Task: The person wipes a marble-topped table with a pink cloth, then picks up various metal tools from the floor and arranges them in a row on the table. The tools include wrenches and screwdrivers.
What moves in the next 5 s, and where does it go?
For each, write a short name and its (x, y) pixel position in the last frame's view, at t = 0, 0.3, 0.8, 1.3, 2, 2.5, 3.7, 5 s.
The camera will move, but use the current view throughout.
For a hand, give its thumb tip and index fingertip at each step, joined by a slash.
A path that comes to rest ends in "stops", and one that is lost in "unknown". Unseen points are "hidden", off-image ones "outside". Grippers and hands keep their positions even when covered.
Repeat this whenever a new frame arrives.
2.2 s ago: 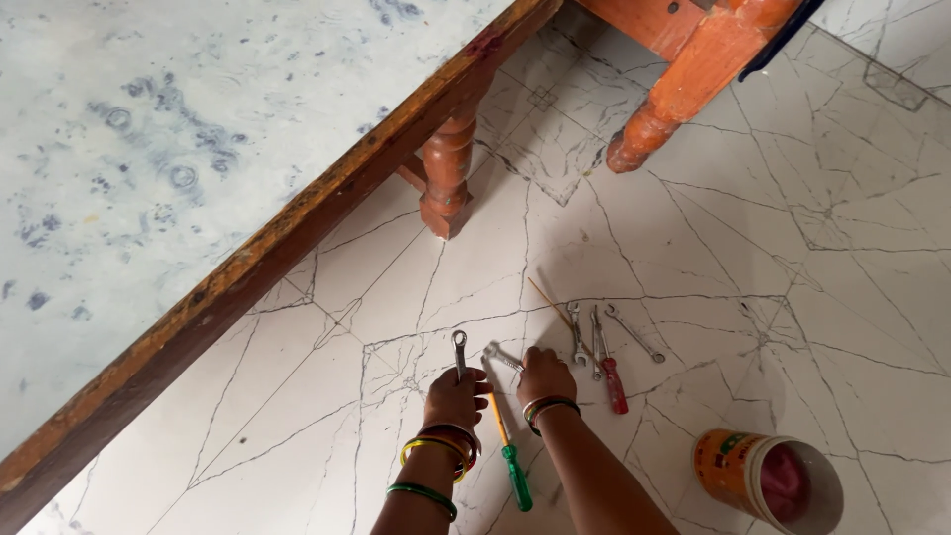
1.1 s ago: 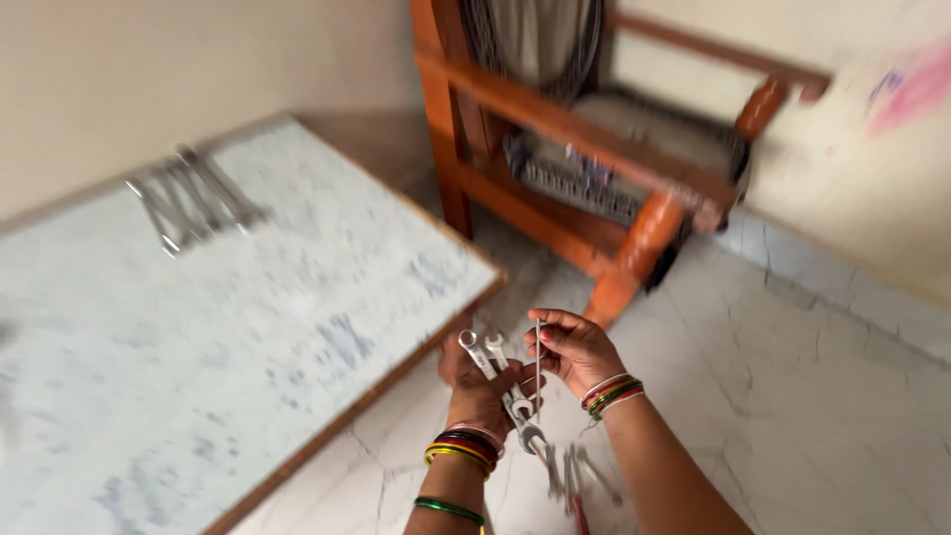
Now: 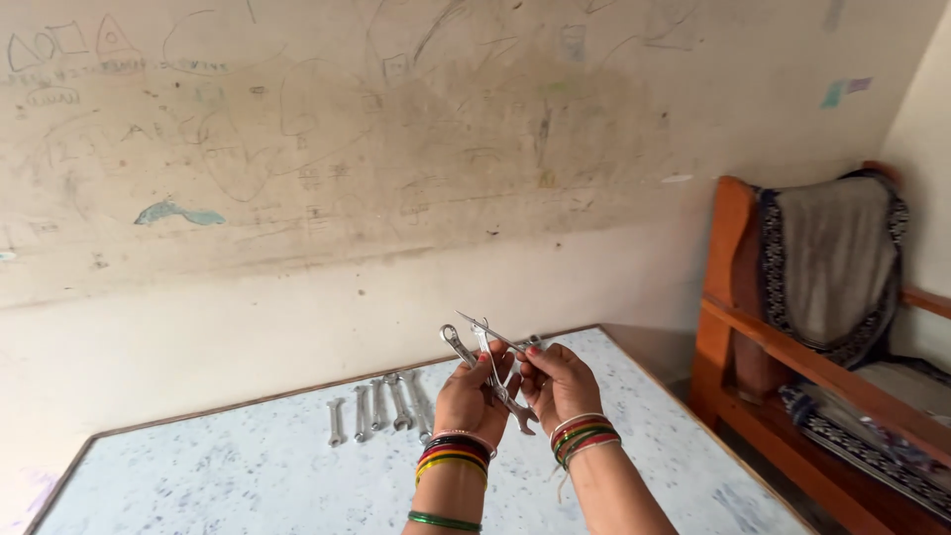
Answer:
medium combination wrench: (473, 364) (468, 377) (419, 364) (279, 429) (290, 469) (288, 470) (463, 375) (497, 379)
small open-ended wrench: (487, 351) (475, 355) (440, 353) (333, 404) (325, 416) (329, 418) (319, 421) (319, 421)
thin metal rod: (493, 333) (488, 324) (459, 370) (389, 416) (310, 468) (309, 466) hidden (472, 404)
left hand: (481, 354)/(495, 346) (471, 355)/(481, 342) (442, 360)/(447, 354) (299, 415)/(306, 410) (299, 457)/(306, 448) (293, 457)/(302, 447) (447, 358)/(467, 364) (477, 439)/(474, 445)
right hand: (534, 347)/(548, 362) (520, 340)/(533, 351) (462, 373)/(461, 375) (335, 414)/(344, 410) (326, 428)/(326, 428) (324, 436)/(329, 427) (470, 390)/(475, 392) (518, 390)/(513, 383)

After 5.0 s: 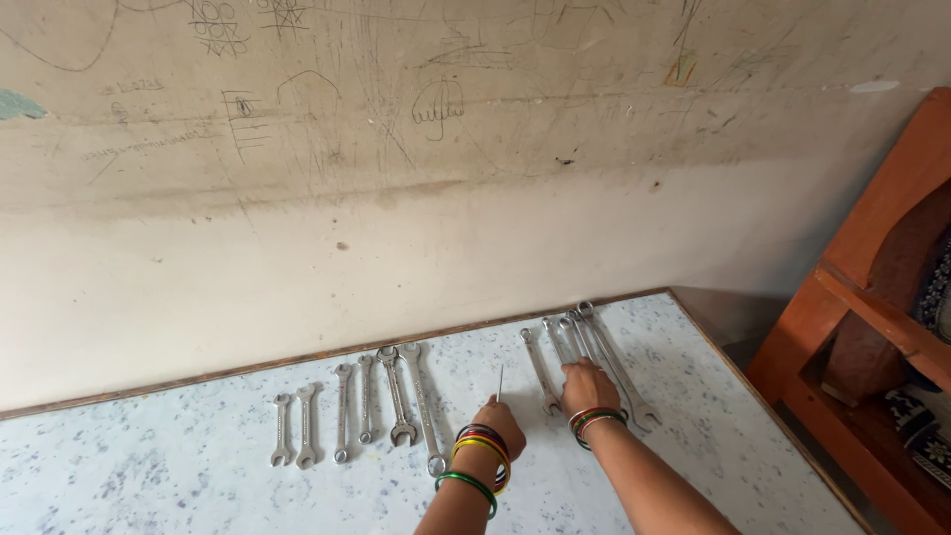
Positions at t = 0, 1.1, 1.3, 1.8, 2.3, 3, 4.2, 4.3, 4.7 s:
thin metal rod: (501, 385) (500, 383) (500, 384) (499, 386) (499, 388) (499, 390) (490, 395) (487, 392) (492, 418)
left hand: (506, 438)/(500, 439) (511, 440)/(492, 408) (508, 441)/(492, 418) (505, 440)/(491, 411) (505, 443)/(490, 418) (505, 446)/(491, 411) (518, 466)/(481, 409) (521, 464)/(481, 406) (492, 424)/(486, 414)
right hand: (572, 383)/(564, 369) (551, 397)/(551, 389) (593, 378)/(597, 356) (616, 413)/(606, 381) (584, 401)/(577, 378) (571, 391)/(564, 373) (579, 433)/(579, 431) (567, 459)/(562, 450) (568, 462)/(553, 450)

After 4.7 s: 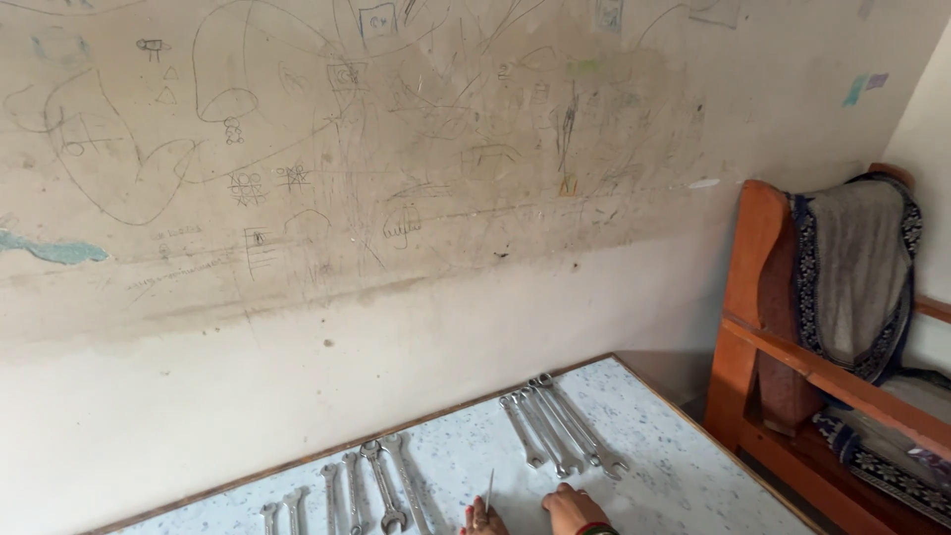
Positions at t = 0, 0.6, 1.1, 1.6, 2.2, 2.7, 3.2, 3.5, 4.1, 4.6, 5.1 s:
thin metal rod: (489, 490) (593, 516) outside outside outside hidden hidden hidden hidden outside hidden
thin wooden stick: hidden hidden hidden outside outside outside outside outside outside outside (667, 511)
left hand: (489, 496)/(483, 488) outside/(607, 532) outside outside outside outside outside outside outside outside outside
right hand: (563, 514)/(548, 507) outside outside outside outside outside outside outside outside outside outside

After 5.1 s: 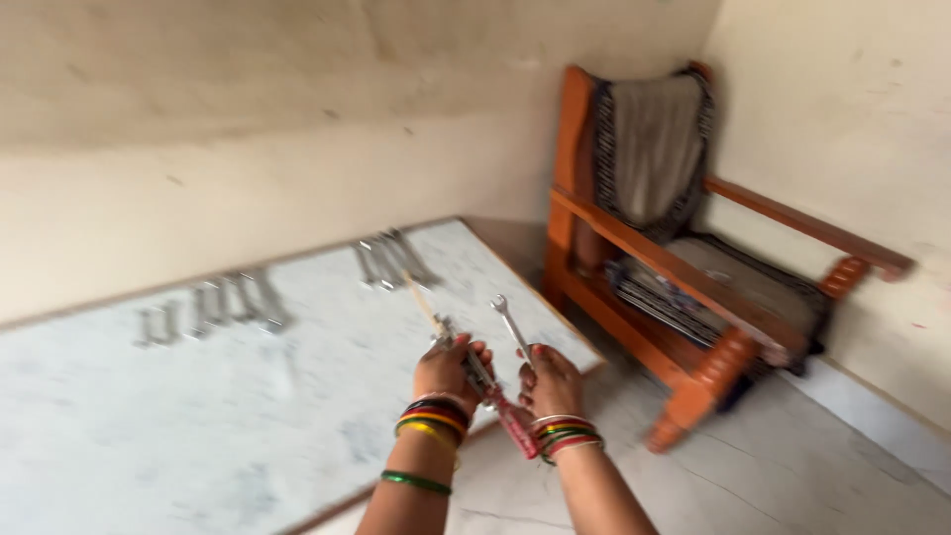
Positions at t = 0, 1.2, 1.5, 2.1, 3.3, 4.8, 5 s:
red-handled screwdriver: (504, 410) (367, 328) (271, 353) (187, 420) (201, 418) (304, 380) (327, 382)
thin wooden stick: (422, 303) (295, 236) (191, 272) (130, 352) (155, 355) (275, 306) (308, 307)
small combination wrench: (514, 330) (348, 267) (240, 293) (222, 316) hidden (352, 285) (369, 286)
small open-ended wrench: (449, 339) (322, 273) (224, 300) (156, 378) (179, 384) (291, 341) (319, 342)
slim combination wrench: hidden (352, 313) (262, 333) (184, 385) (214, 407) hidden (339, 354)
left hand: (462, 343)/(468, 336) (335, 268)/(335, 267) (235, 297)/(234, 299) (154, 373)/(158, 370) (172, 368)/(175, 371) (288, 332)/(290, 330) (317, 331)/(317, 329)
right hand: (535, 347)/(520, 358) (358, 292)/(363, 292) (253, 323)/(254, 312) (232, 338)/(232, 335) (204, 351)/(203, 325) (357, 298)/(361, 297) (377, 300)/(379, 299)

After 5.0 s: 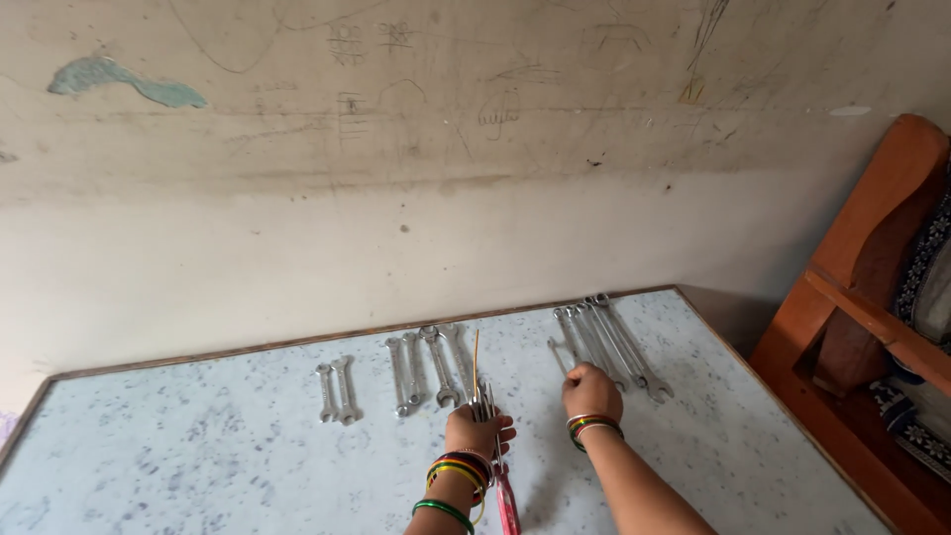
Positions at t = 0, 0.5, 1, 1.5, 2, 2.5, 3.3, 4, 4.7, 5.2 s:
red-handled screwdriver: (502, 486) (523, 474) (518, 453) (519, 448) (530, 450) (534, 440) (489, 435) (433, 485) (436, 460) (416, 448)
thin wooden stick: (475, 364) (498, 360) (496, 351) (496, 355) (504, 355) (498, 346) (411, 331) (357, 359) (405, 386) (368, 383)
small combination wrench: (560, 360) (553, 342) (534, 363) (535, 338) (557, 345) stops
small open-ended wrench: (480, 407) (498, 403) (497, 394) (499, 395) (507, 396) (505, 386) (439, 368) (404, 432) (404, 434) (385, 430)
slim combination wrench: (490, 415) (509, 411) (508, 405) (510, 410) (519, 411) (520, 405) (460, 401) (420, 448) (421, 497) (415, 470)
left hand: (498, 416)/(497, 412) (518, 412)/(517, 411) (517, 406)/(513, 402) (518, 407)/(516, 405) (527, 408)/(523, 406) (525, 394)/(523, 393) (462, 370)/(458, 368) (401, 403)/(406, 391) (427, 440)/(437, 433) (409, 420)/(414, 415)
right hand: (569, 380)/(570, 378) (562, 376)/(555, 373) (566, 351)/(559, 347) (525, 357)/(535, 352) (564, 363)/(568, 365) (544, 363)/(545, 357) (478, 399)/(487, 401) (433, 427)/(440, 428) (445, 406)/(454, 410) (483, 420)/(484, 382)

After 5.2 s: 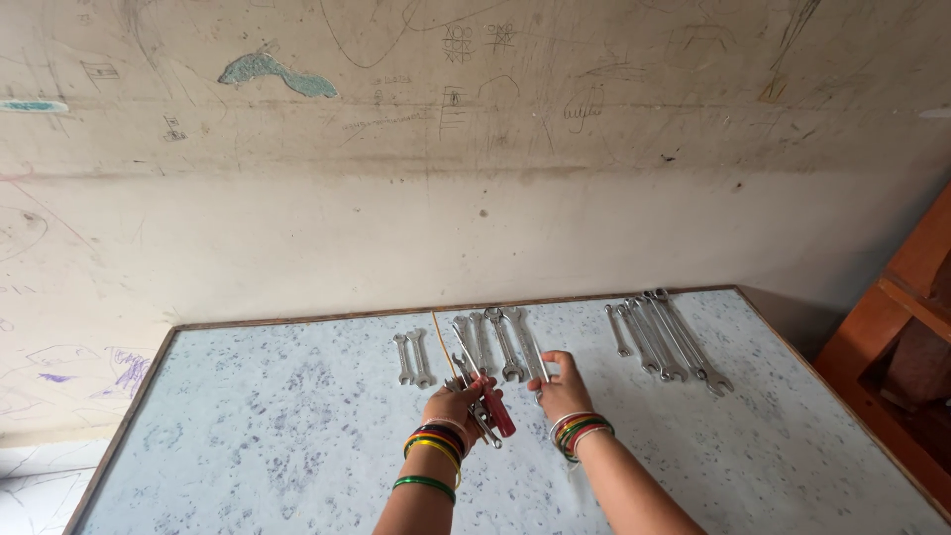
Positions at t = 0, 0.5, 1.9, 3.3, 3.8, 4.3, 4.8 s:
red-handled screwdriver: (490, 398) (516, 374) (539, 336) stops
thin wooden stick: (443, 345) (465, 322) (456, 325) (399, 348) (400, 332) (361, 348) (367, 364)
small open-ended wrench: (458, 386) (481, 362) (492, 360) (436, 343) stops
slim combination wrench: (483, 425) (509, 405) (495, 394) (416, 404) (431, 385) (464, 332) (462, 347)
left hand: (478, 381)/(482, 376) (501, 358)/(502, 353) (482, 352)/(499, 347) (408, 388)/(412, 382) (418, 364)/(418, 364) (387, 377)/(390, 375) (384, 397)/(386, 398)
right hand: (546, 386)/(546, 352) (535, 378)/(520, 373) (501, 368)/(499, 367) (460, 360)/(445, 362) (432, 375)/(435, 374) (463, 351)/(465, 351) (465, 357)/(467, 350)

